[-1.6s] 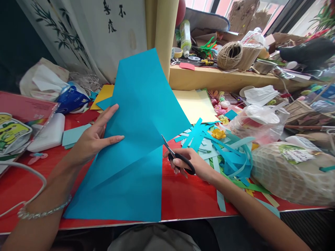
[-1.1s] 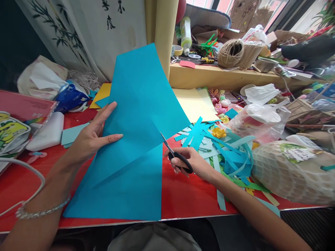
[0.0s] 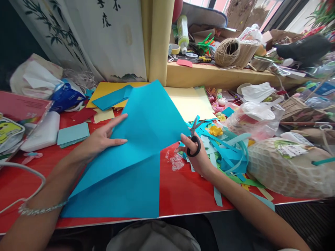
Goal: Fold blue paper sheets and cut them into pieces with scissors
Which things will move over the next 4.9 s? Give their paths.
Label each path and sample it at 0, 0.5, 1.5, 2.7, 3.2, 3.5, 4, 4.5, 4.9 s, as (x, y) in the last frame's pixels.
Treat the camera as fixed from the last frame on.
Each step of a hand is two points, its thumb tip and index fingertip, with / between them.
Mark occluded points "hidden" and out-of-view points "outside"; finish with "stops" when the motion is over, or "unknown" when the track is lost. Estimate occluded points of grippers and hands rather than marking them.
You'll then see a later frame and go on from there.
black-handled scissors: (193, 137) (186, 137) (177, 153) stops
creased blue paper sheet: (144, 132) (141, 143) (133, 120) (135, 121) (134, 120) (133, 120) (134, 120) (140, 124) (144, 128)
left hand: (128, 139)/(126, 114) (134, 143)/(130, 130) (125, 132)/(119, 107) (127, 133)/(122, 111) (128, 134)/(123, 112) (128, 135)/(123, 112) (127, 134)/(123, 112) (132, 137)/(129, 117) (135, 140)/(131, 117)
right hand: (180, 137)/(180, 130) (176, 143)/(179, 132) (166, 161)/(163, 158) (168, 157)/(171, 163) (172, 156)/(177, 168) (170, 156)/(176, 168) (169, 157)/(178, 169) (168, 156)/(174, 168) (167, 155)/(172, 165)

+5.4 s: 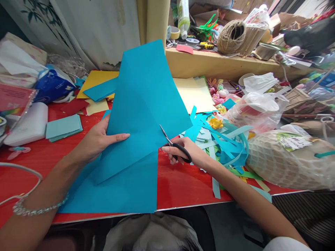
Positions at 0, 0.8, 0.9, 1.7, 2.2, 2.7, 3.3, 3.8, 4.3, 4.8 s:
creased blue paper sheet: (140, 120) (140, 122) (141, 122) (142, 128) (143, 130) (143, 132) (145, 137) (145, 137) (146, 142) (146, 142)
left hand: (130, 133)/(124, 108) (130, 132)/(124, 110) (130, 132)/(125, 110) (132, 134)/(129, 114) (134, 136)/(131, 117) (133, 135)/(129, 116) (136, 139)/(134, 120) (137, 140)/(134, 121) (139, 142)/(140, 123) (140, 143)/(140, 123)

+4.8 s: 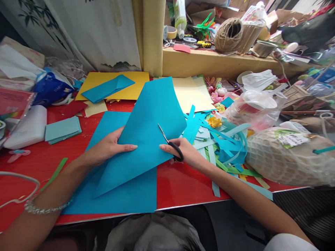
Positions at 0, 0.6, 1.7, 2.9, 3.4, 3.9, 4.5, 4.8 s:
black-handled scissors: (171, 144) (171, 144) (171, 143) (170, 143) (171, 144) (184, 139) (179, 140) (179, 138)
creased blue paper sheet: (145, 142) (146, 143) (147, 146) (147, 147) (146, 147) (138, 137) (140, 147) (148, 153)
left hand: (139, 143)/(139, 124) (140, 145)/(140, 126) (141, 149)/(142, 131) (141, 149)/(143, 132) (140, 150)/(143, 132) (129, 125)/(128, 122) (133, 132)/(139, 126) (139, 138)/(145, 129)
right hand: (161, 147)/(170, 155) (161, 147)/(175, 153) (161, 146)/(176, 153) (161, 147)/(176, 153) (160, 147)/(177, 154) (174, 140)/(177, 153) (169, 142)/(175, 157) (167, 139)/(178, 153)

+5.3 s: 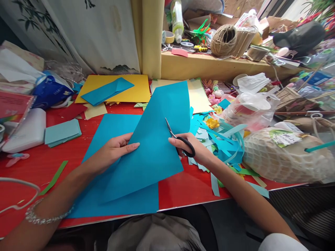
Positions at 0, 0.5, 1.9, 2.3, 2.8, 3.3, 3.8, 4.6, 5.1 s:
black-handled scissors: (178, 139) (177, 140) (175, 141) (175, 141) (174, 142) (167, 153) (164, 156) stops
creased blue paper sheet: (149, 155) (149, 156) (149, 159) (148, 167) (147, 167) (144, 181) (145, 188) (145, 188) (145, 193)
left hand: (139, 143)/(146, 132) (139, 144)/(147, 134) (142, 146)/(148, 139) (143, 151)/(149, 145) (143, 151)/(146, 149) (142, 141)/(143, 140) (148, 144)/(144, 149) (147, 146)/(142, 152) (150, 147)/(147, 153)
right hand: (167, 140)/(179, 152) (168, 141)/(180, 150) (166, 143)/(177, 150) (165, 145)/(178, 152) (165, 145)/(177, 152) (157, 162)/(172, 164) (154, 165)/(170, 167) (153, 165)/(169, 167) (151, 164)/(170, 165)

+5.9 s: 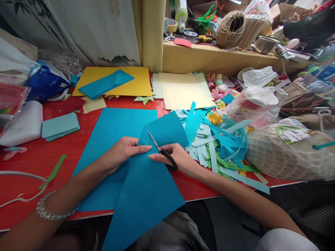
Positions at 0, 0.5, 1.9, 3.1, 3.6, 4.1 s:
black-handled scissors: (162, 152) (162, 150) (206, 110) (194, 121) (201, 123) (201, 123)
creased blue paper sheet: (146, 193) (147, 196) (123, 162) (127, 165) (120, 166) (148, 163)
narrow blue paper rectangle: hidden hidden (172, 140) (174, 156) (74, 123) (75, 140)
large flat blue paper sheet: (111, 183) (111, 183) (111, 183) (111, 183) (111, 183) (113, 147)
left hand: (153, 148)/(145, 155) (155, 150)/(145, 157) (121, 118)/(114, 108) (169, 127)/(165, 124) (64, 85)/(66, 94) (129, 172)/(132, 143)
right hand: (152, 159)/(167, 161) (151, 156)/(167, 160) (200, 103)/(190, 110) (196, 120)/(199, 118) (133, 172)/(137, 142) (162, 177)/(155, 143)

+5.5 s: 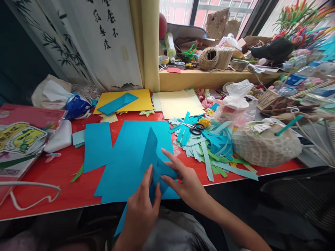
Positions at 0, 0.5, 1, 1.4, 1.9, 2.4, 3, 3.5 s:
creased blue paper sheet: (152, 164) (148, 163) (142, 181) (145, 180) (150, 170) (145, 149) (149, 156) (152, 131)
left hand: (159, 186)/(151, 166) (119, 181)/(118, 172) unknown
right hand: (165, 176)/(162, 150) (180, 141)/(173, 143) (190, 210)/(169, 181) (183, 222)/(167, 184) (177, 192)/(170, 193) (168, 122)/(168, 125) (166, 128)/(165, 117) (179, 116)/(176, 121)

